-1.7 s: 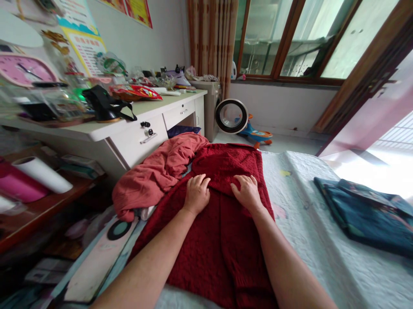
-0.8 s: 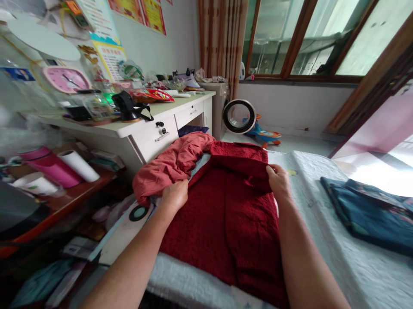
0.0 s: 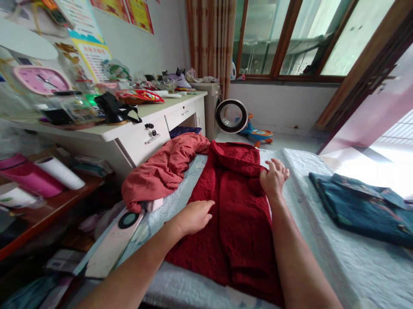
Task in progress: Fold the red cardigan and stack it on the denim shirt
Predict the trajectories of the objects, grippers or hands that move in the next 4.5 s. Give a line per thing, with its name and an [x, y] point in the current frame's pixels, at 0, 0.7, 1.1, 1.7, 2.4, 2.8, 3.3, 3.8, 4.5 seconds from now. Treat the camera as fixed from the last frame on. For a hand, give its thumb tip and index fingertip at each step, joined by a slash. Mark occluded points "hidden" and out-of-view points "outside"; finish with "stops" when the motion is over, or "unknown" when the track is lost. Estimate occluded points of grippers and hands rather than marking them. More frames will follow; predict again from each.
left hand: [210, 216]/[216, 204] [195, 214]/[195, 213] [214, 210]/[217, 210] [216, 204]/[222, 199] [218, 212]/[216, 195] [218, 211]/[215, 193] [215, 209]/[213, 194] [214, 209]/[213, 194] [215, 217]/[214, 200]
right hand: [265, 171]/[264, 163] [255, 172]/[252, 171] [275, 167]/[272, 165] [264, 171]/[264, 166] [231, 187]/[230, 179] [232, 187]/[229, 180] [222, 228]/[214, 219] [206, 255]/[208, 232] [218, 257]/[213, 248]

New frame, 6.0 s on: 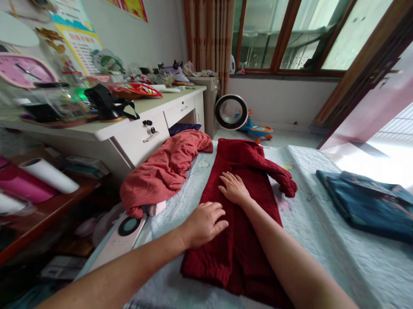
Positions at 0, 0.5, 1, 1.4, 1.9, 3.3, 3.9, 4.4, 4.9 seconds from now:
left hand: [227, 224]/[228, 213] [229, 159]/[233, 157] [234, 167]/[234, 163] [230, 167]/[234, 166] [233, 161]/[234, 161] [230, 163]/[233, 162] [225, 161]/[229, 158] [227, 164]/[228, 158] [229, 165]/[230, 158]
right hand: [219, 186]/[219, 177] [240, 172]/[234, 170] [277, 181]/[284, 171] [290, 162]/[289, 162] [294, 168]/[301, 164] [270, 171]/[268, 178] [291, 176]/[298, 174] [292, 171]/[294, 172] unknown

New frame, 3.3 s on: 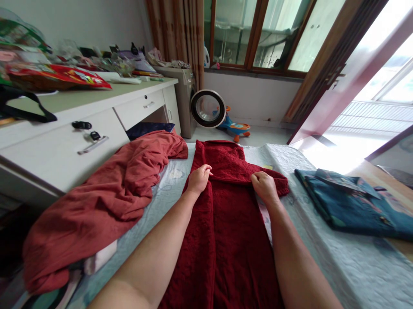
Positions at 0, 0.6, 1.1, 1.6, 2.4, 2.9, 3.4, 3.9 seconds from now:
right hand: [252, 177]/[250, 184] [273, 179]/[279, 176] [274, 175]/[276, 176] unknown

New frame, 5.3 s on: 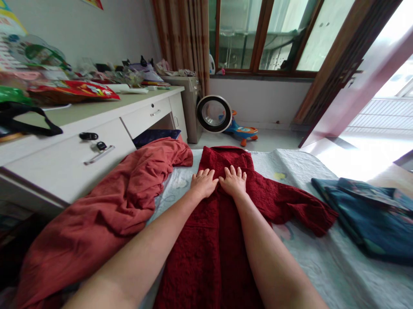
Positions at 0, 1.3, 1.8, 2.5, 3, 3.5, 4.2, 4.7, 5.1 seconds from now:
red knit cardigan: [223, 215] [224, 212] [224, 213] [224, 215] [225, 218] [223, 227] [227, 227] [232, 229] [234, 229]
left hand: [217, 179]/[214, 171] [219, 160]/[222, 157] [225, 167]/[221, 156] [220, 171]/[216, 164] [218, 179]/[215, 172] [224, 196]/[219, 182] [227, 193]/[225, 180] stops
right hand: [220, 177]/[226, 168] [229, 173]/[230, 164] [226, 176]/[232, 169] [226, 176]/[232, 169] [226, 176]/[233, 169] [227, 175]/[233, 169] [227, 175]/[232, 169] [245, 185]/[246, 175] [264, 196]/[264, 192]

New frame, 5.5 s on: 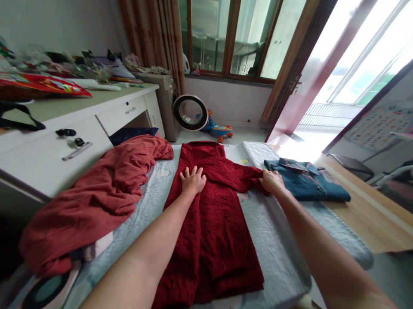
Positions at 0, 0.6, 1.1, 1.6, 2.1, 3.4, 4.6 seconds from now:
left hand: [204, 176]/[202, 169] [204, 176]/[201, 168] [204, 176]/[201, 168] [204, 176]/[201, 168] [204, 176]/[201, 168] [207, 162]/[204, 155] [195, 184]/[192, 175]
right hand: [260, 179]/[263, 176] [269, 175]/[270, 174] [246, 176]/[246, 166] [228, 175]/[232, 167] [225, 169]/[230, 166] [217, 167]/[224, 162] [217, 167]/[222, 162]

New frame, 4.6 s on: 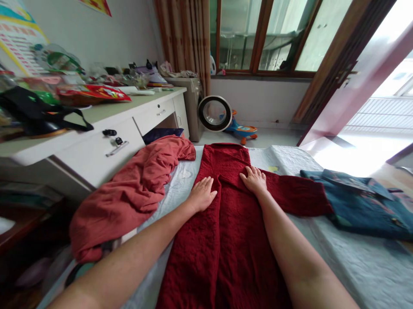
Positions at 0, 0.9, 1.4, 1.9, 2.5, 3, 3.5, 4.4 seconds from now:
red knit cardigan: [227, 209] [227, 214] [224, 214] [224, 216] [225, 221] [225, 222] [225, 221] [230, 213]
left hand: [215, 190]/[213, 179] [208, 189]/[213, 186] [201, 220]/[203, 205] [200, 232]/[202, 214] [200, 247]/[200, 224] [201, 254]/[202, 228] [206, 264]/[204, 234] [221, 208]/[221, 194]
right hand: [240, 173]/[246, 167] [221, 223]/[218, 203] [211, 242]/[209, 220] [208, 263]/[212, 247] [217, 276]/[214, 257] outside/[202, 295] [226, 259]/[220, 249] [245, 205]/[243, 198]

